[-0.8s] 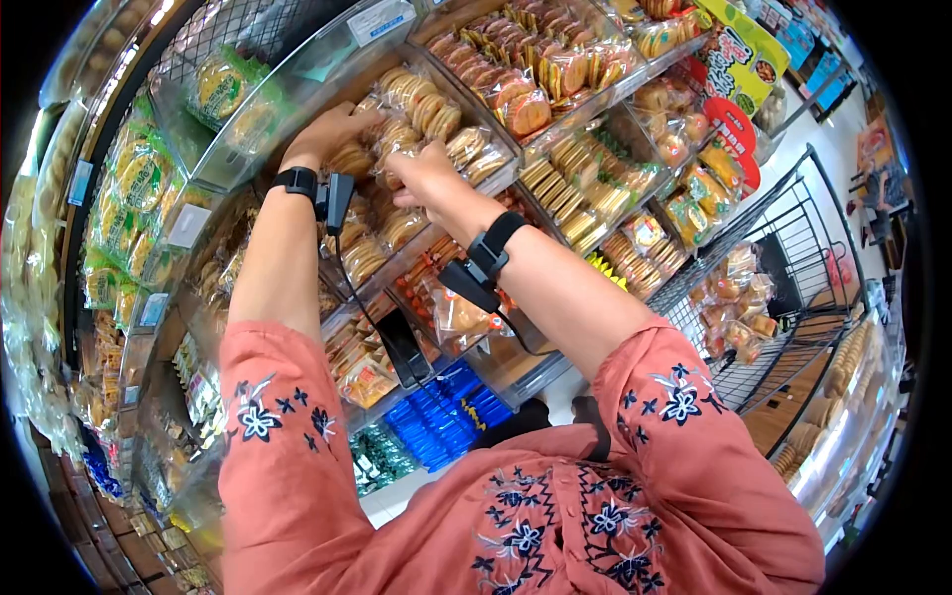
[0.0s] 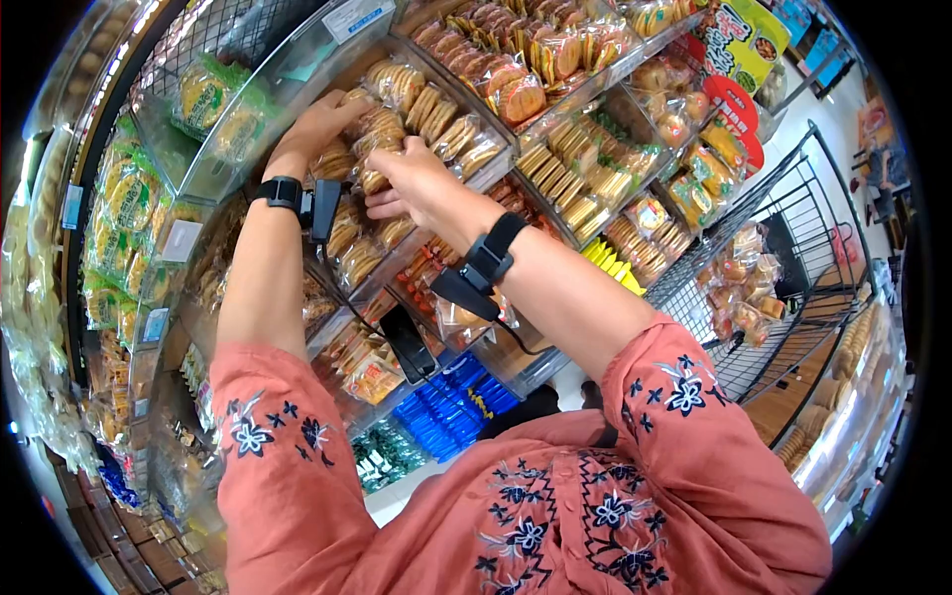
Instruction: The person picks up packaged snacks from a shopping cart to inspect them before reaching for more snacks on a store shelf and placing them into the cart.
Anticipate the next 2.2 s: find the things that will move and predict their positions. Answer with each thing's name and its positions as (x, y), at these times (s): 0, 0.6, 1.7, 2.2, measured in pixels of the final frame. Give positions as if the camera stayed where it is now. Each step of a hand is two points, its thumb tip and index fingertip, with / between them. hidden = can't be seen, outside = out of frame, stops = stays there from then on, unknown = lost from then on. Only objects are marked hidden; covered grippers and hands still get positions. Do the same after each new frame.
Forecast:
left hand: (371, 103)/(353, 108) (367, 113)/(355, 118) (365, 123)/(336, 116) (352, 113)/(320, 111)

